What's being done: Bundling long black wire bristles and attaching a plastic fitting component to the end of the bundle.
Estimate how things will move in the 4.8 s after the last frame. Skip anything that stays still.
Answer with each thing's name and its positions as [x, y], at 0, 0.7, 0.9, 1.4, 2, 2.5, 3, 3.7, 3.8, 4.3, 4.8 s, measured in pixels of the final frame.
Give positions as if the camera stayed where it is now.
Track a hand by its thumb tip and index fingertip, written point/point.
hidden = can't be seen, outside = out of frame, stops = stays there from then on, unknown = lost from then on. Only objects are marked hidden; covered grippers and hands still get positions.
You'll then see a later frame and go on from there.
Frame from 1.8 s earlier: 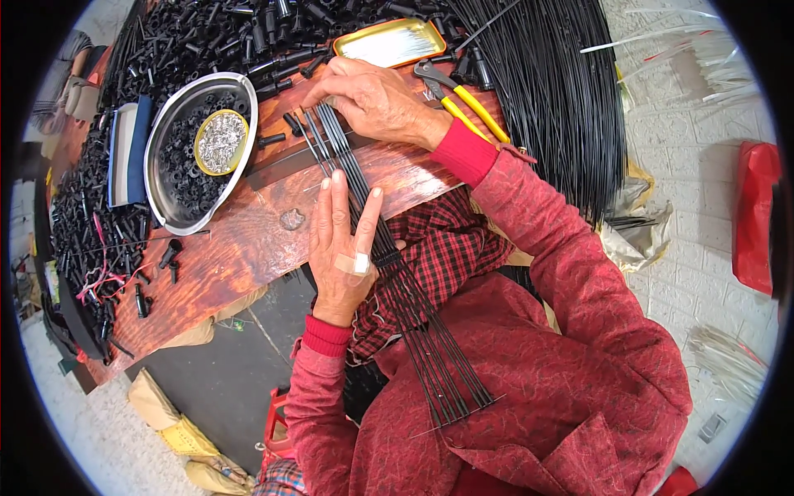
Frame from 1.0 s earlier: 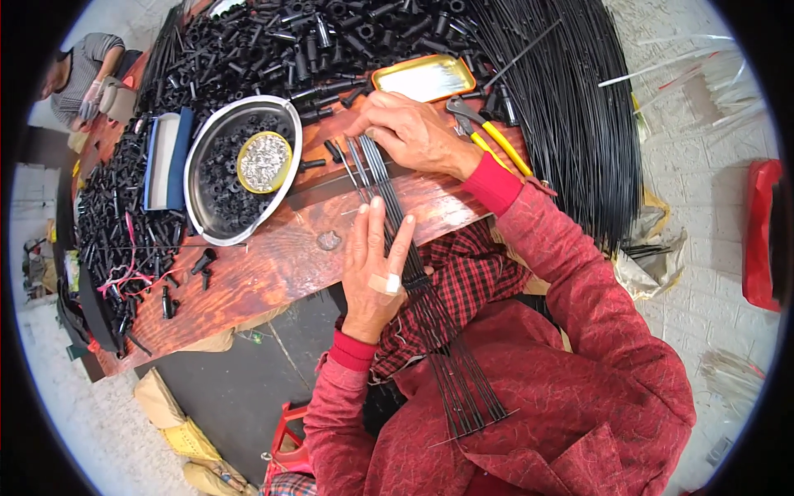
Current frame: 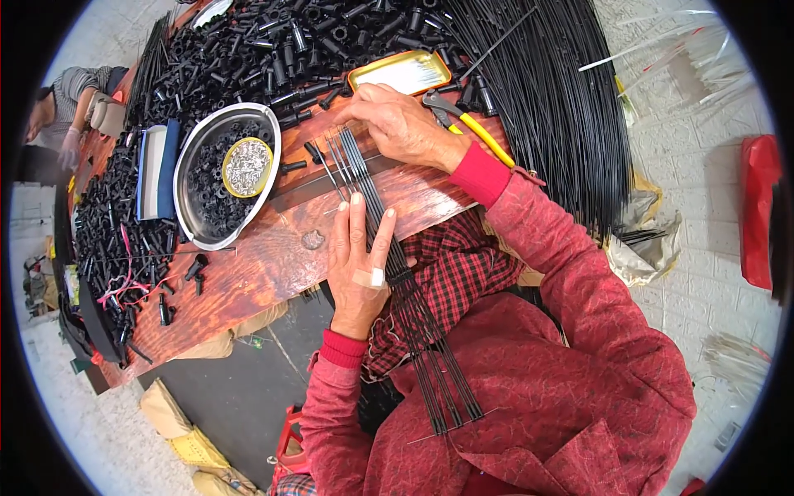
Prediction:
bundle of long black wire ribs: [399, 277] [400, 277] [400, 277] [400, 275] [401, 277] [405, 283] [408, 292] [411, 296] [411, 294] [380, 238] [366, 212]
left hand: [397, 253]/[390, 209] [405, 254]/[395, 209] [405, 253]/[395, 209] [404, 252]/[390, 210] [376, 251]/[389, 210] [411, 259]/[391, 217] [396, 263]/[394, 227] [409, 261]/[392, 226] [408, 259]/[393, 224] [401, 252]/[392, 209] [390, 234]/[389, 203]
right hand: [369, 119]/[342, 119] [350, 137]/[332, 131] [347, 138]/[330, 131] [354, 127]/[332, 129] [345, 129]/[325, 127] [362, 130]/[345, 125] [384, 167]/[363, 161] [443, 358]/[424, 359] [437, 353]/[425, 350] [401, 317]/[390, 305] [394, 301]/[382, 286]

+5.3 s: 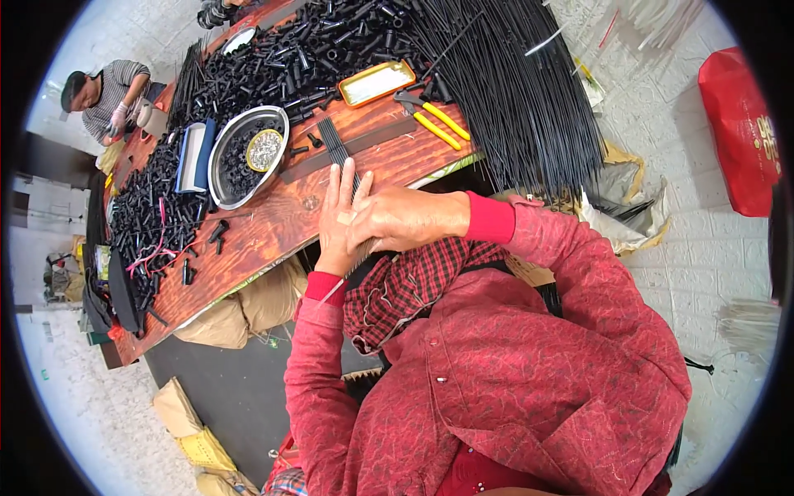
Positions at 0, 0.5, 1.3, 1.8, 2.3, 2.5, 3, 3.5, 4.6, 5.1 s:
bundle of long black wire ribs: [354, 186] [372, 236] [384, 258] stops
left hand: [378, 212]/[373, 174] [389, 241]/[382, 200] [401, 250]/[383, 203] [402, 252]/[386, 203] unknown
right hand: [365, 255]/[354, 245] [390, 280]/[364, 283] [369, 88]/[367, 85] [355, 93]/[355, 91] [355, 126]/[344, 132] [357, 128]/[345, 133] [357, 130]/[345, 134] [349, 131]/[345, 131] [346, 132]/[339, 133] [343, 129]/[331, 128]

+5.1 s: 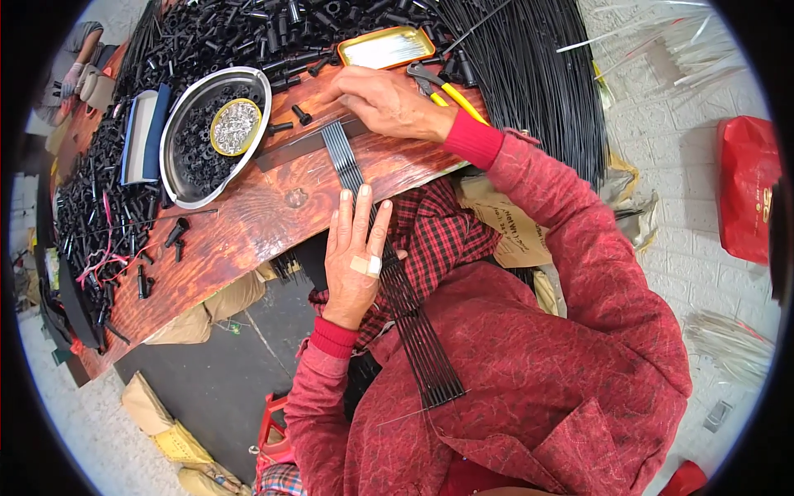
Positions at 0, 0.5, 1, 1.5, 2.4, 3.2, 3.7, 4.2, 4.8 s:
bundle of long black wire ribs: [391, 267] [389, 269] [381, 216] [381, 204] [406, 254] [410, 249] [395, 244] [439, 281] [444, 287]
left hand: [402, 251]/[388, 201] [380, 239]/[385, 197] [370, 253]/[387, 207] [316, 144]/[337, 116] [390, 335]/[418, 310] [412, 333]/[417, 320] [392, 328]/[395, 317] [402, 346]/[405, 336] [402, 339]/[404, 325]
right hand: [344, 105]/[328, 102] [417, 324]/[390, 326] [405, 300]/[399, 281] [440, 313]/[424, 287] [417, 71]/[408, 98] [407, 60]/[406, 87] [454, 169]/[457, 173] [442, 315]/[442, 286] [432, 312]/[454, 299]

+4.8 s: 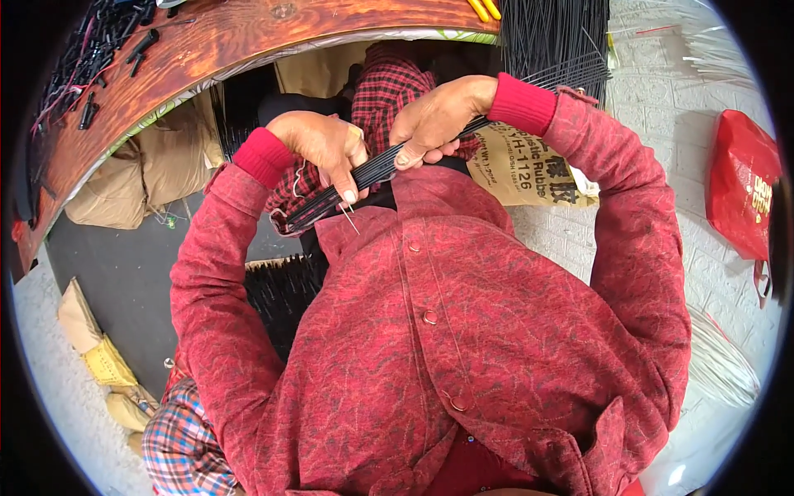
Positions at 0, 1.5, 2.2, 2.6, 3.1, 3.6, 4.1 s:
bundle of long black wire ribs: [416, 146] [294, 71] outside [322, 11] [360, 24] [366, 25] [354, 48]
left hand: [350, 202]/[356, 193] [157, 107]/[180, 55] unknown
right hand: [395, 171]/[424, 165] [292, 86]/[327, 95] [203, 39]/[235, 35] [315, 55]/[312, 78] [361, 41]/[336, 52] outside/[317, 18] [342, 7]/[309, 27]

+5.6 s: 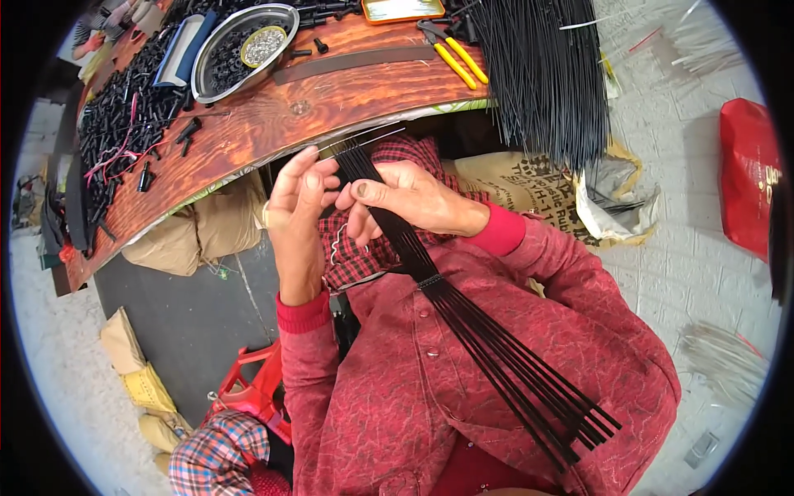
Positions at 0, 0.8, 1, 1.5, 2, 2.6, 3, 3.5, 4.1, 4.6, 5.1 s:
bundle of long black wire ribs: [429, 280] [438, 269] [437, 268] [438, 264] [435, 269] [433, 249] [441, 239] [445, 239] [450, 238] [455, 224] [459, 223]
thin silver wire: [360, 138] [365, 130] [363, 129] [364, 126] [368, 131] [361, 132] [375, 123] [375, 122] [375, 120] [388, 113] [393, 112]
left hand: [316, 172]/[316, 152] [324, 148]/[324, 142] [322, 148]/[322, 142] [323, 144]/[323, 139] [332, 148]/[331, 144] [319, 60]/[320, 57] [338, 48]/[337, 39] [342, 25]/[336, 19] [321, 26]/[316, 37] [338, 22]/[336, 20] [342, 17]/[336, 7]
right hand: [357, 183]/[344, 204] [370, 165]/[349, 179] [369, 158]/[355, 168] [356, 153]/[348, 162] [354, 167]/[356, 168] [360, 150]/[368, 157] [372, 141]/[379, 150] unknown

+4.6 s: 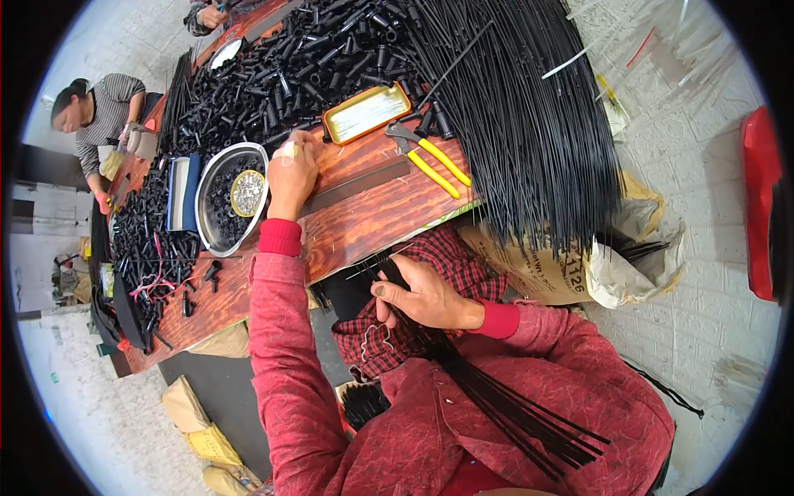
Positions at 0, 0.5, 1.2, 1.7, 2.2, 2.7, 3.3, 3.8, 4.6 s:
bundle of long black wire ribs: [448, 357] [451, 357] [446, 358] [446, 356] [451, 360] [448, 381] [440, 395] stops
short black plastic fitting: [304, 177] [304, 177] [304, 177] [304, 177] [315, 220] [331, 273] [342, 307] [339, 301] [329, 290]
long black plastic sleeve fitting: hidden hidden hidden [280, 166] [298, 176] [326, 307] [321, 315] [326, 324] [326, 320]
thin silver wire: [372, 260] [376, 259] [368, 269] [369, 268] [377, 269] [386, 263] [369, 286] [371, 285] [365, 292]
left hand: [311, 143]/[309, 139] [315, 130]/[306, 120] [327, 156]/[327, 145] [287, 160]/[289, 156] [314, 169]/[312, 161] [333, 282]/[333, 259] [346, 314]/[344, 298] [323, 304]/[333, 287] [324, 299]/[334, 282]
right hand: [375, 286]/[374, 281] [378, 285]/[380, 283] [372, 297]/[374, 295] [373, 296]/[375, 294] [379, 295]/[382, 293] [382, 294]/[390, 299] [367, 316]/[374, 316] [367, 315]/[369, 312] [364, 321]/[369, 320]

